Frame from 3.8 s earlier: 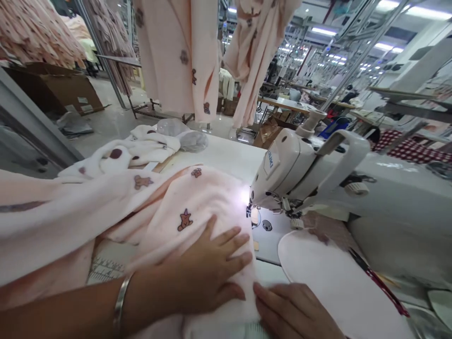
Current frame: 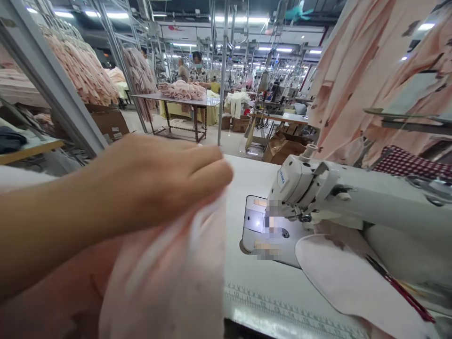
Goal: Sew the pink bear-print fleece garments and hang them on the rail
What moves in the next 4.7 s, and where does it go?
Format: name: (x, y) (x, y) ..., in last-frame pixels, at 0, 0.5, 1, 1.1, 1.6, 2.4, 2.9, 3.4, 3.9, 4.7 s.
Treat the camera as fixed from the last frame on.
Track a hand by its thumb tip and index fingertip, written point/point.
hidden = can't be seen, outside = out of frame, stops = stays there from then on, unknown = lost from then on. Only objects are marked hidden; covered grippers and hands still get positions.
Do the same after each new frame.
pink bear-print fleece garment: (162, 273) (172, 223) (174, 235) (176, 235) (183, 221) (195, 211) (188, 209) (191, 213) (204, 208) (202, 211)
left hand: (223, 191)/(221, 198) (252, 219)/(252, 223) (264, 283)/(266, 259) (266, 272)/(267, 249) (267, 248)/(269, 232) (260, 232)/(265, 234) (258, 218)/(261, 220) (260, 219)/(262, 215) (265, 216)/(266, 212) (260, 251)/(259, 252)

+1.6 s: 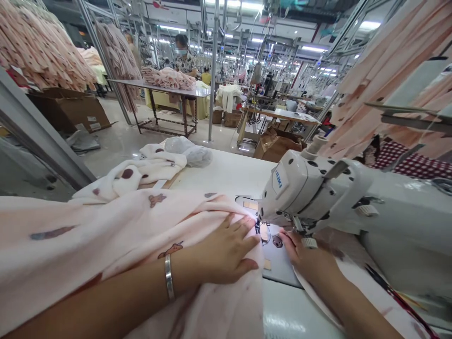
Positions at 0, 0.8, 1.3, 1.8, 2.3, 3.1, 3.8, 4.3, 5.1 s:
pink bear-print fleece garment: (148, 235) (167, 220) (158, 218) (164, 222) (179, 215) (176, 220) (178, 215) stops
left hand: (257, 265)/(259, 243) (248, 244)/(255, 245) (246, 226)/(250, 228) (249, 227)/(251, 220) (254, 223)/(256, 217) (248, 268)/(247, 269) (250, 244)/(254, 227) (254, 244)/(254, 238) (256, 241)/(251, 250)
right hand: (289, 234)/(283, 232) (265, 287)/(254, 277) (264, 273)/(269, 268) (276, 270)/(269, 269) (277, 258)/(266, 253) (263, 276)/(258, 274) (261, 258)/(253, 250) (264, 261)/(256, 258) (274, 249)/(267, 239)

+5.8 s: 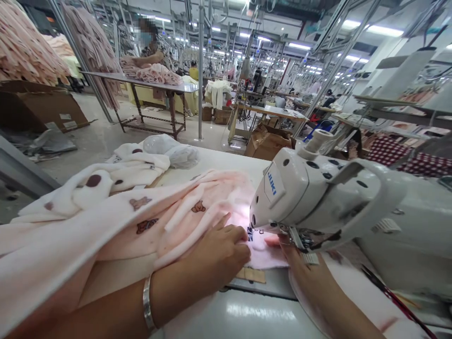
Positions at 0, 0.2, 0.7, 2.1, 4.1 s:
pink bear-print fleece garment: (159, 221) (159, 222) (159, 206) (101, 283) outside
left hand: (250, 254)/(243, 264) (250, 255)/(242, 264) (236, 239)/(238, 236) (219, 290)/(218, 265) outside/(220, 326)
right hand: (279, 240)/(269, 242) (269, 255)/(265, 249) (276, 244)/(266, 242) (251, 301)/(232, 276) unknown

